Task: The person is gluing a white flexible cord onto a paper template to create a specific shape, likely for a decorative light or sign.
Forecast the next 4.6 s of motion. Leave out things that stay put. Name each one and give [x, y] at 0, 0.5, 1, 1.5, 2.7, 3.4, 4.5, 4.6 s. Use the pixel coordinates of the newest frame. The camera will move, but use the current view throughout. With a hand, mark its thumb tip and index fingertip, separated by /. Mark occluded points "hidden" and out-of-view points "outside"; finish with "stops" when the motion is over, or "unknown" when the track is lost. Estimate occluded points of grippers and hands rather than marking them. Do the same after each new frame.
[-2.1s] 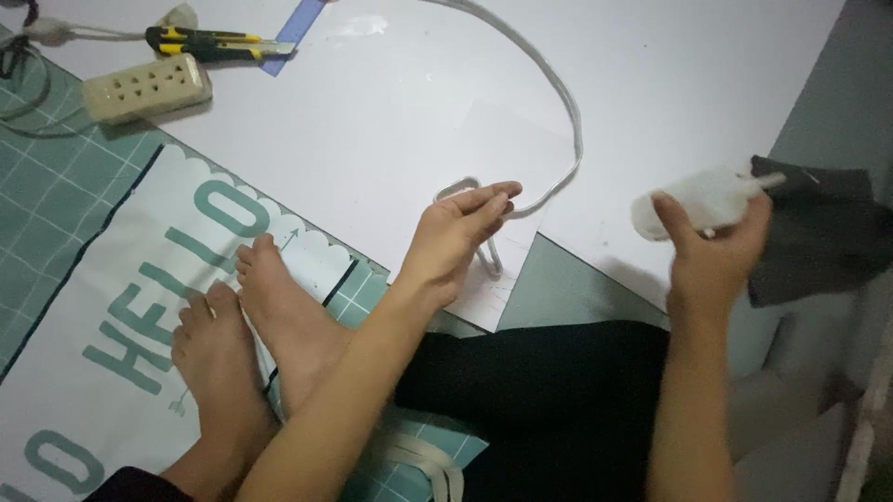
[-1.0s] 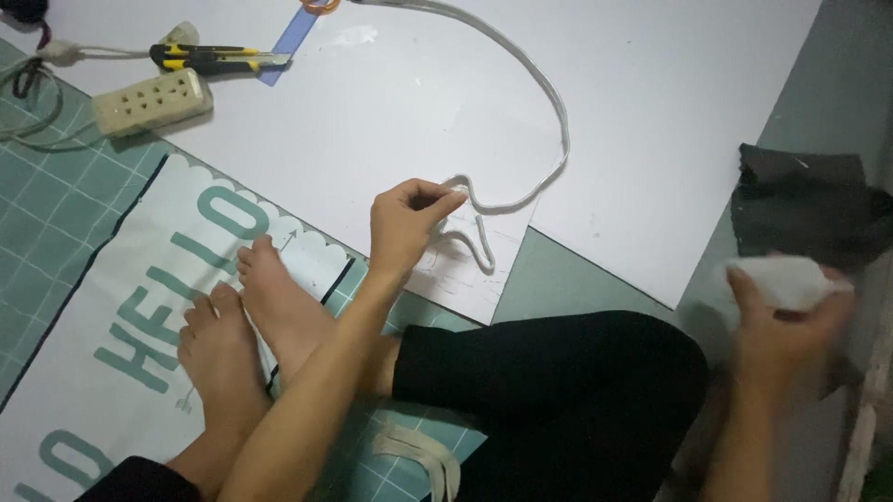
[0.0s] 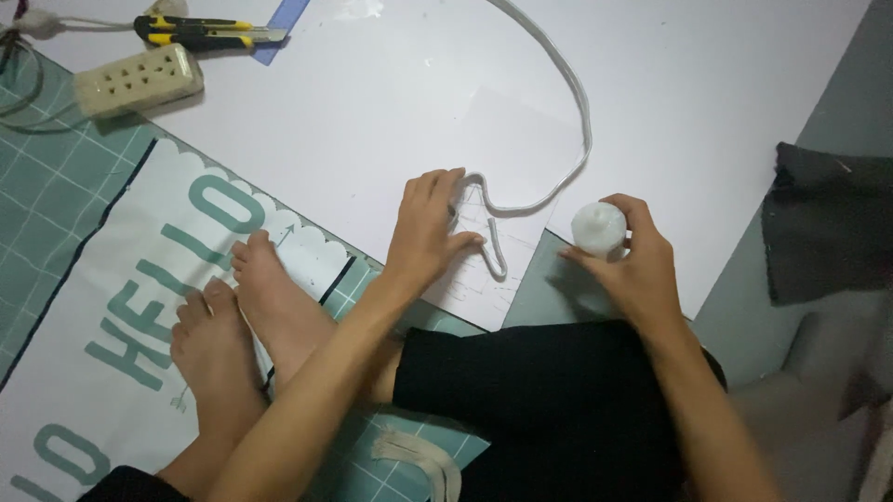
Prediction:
white plastic glue bottle: [599, 230] [586, 237] [566, 244] [559, 248] [562, 247] [563, 248] [838, 359] [838, 370]
white flexible cord: [585, 159] [588, 158] [587, 161] [593, 163] [595, 163] [596, 164] [608, 177] [612, 176]
left hand: [484, 238]/[464, 168] [487, 246]/[474, 183] [486, 245]/[479, 184] [490, 250]/[484, 189] [487, 246]/[486, 190] [489, 249]/[486, 191] [500, 250]/[500, 191] [502, 250]/[503, 193]
right hand: [559, 251]/[603, 202] [559, 261]/[590, 209] [548, 274]/[571, 217] [541, 267]/[566, 222] [542, 261]/[566, 219] [542, 259]/[563, 217] [815, 362]/[881, 352] [816, 372]/[875, 360]

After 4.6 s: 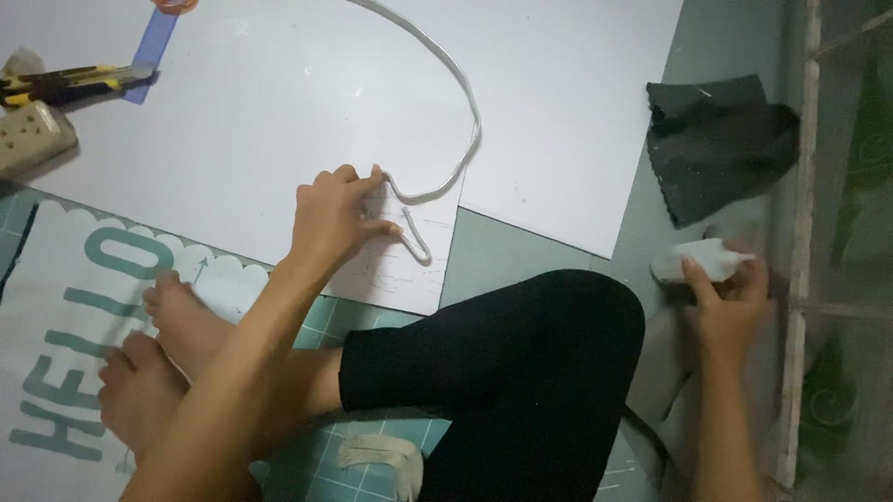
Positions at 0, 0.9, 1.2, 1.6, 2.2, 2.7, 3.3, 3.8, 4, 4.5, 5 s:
white plastic glue bottle: [700, 261] [692, 247] [682, 252] [677, 250] [664, 255] stops
white flexible cord: [476, 141] [466, 134] [461, 132] [461, 128] [460, 132] [454, 133] [448, 130] [450, 127] [455, 125] [526, 176] [525, 271]
left hand: [397, 234]/[383, 181] [391, 232]/[376, 175] [386, 232]/[373, 176] [389, 231]/[373, 173] [388, 231]/[374, 176] [381, 231]/[367, 175] [377, 232]/[364, 174] [374, 228]/[376, 190] [376, 229]/[381, 195] stops
right hand: [689, 268]/[730, 244] [672, 244]/[732, 233] [665, 254]/[715, 244] [678, 260]/[714, 245] [741, 277]/[763, 261] [484, 168]/[481, 167] [440, 153]/[443, 153] [438, 188]/[424, 178] [438, 182]/[426, 174] [443, 200]/[452, 192] [421, 218]/[430, 221]

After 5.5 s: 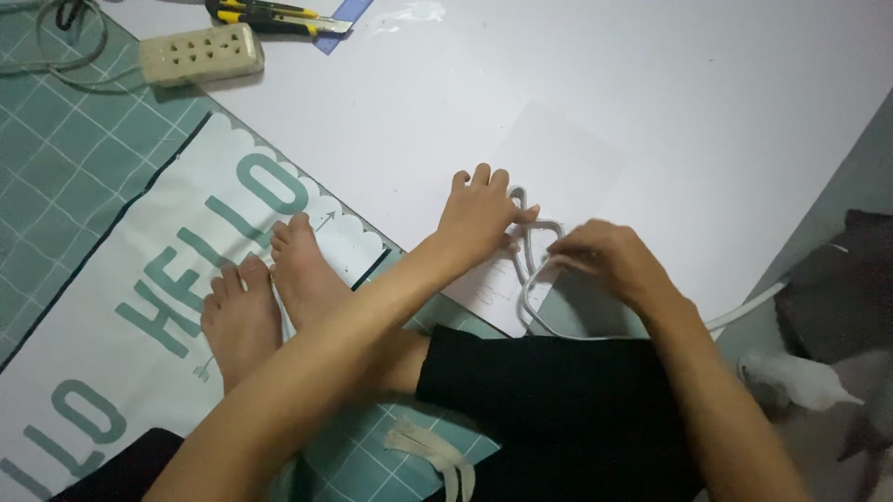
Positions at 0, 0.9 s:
right hand: [565, 264]/[555, 252] [549, 240]/[552, 240]

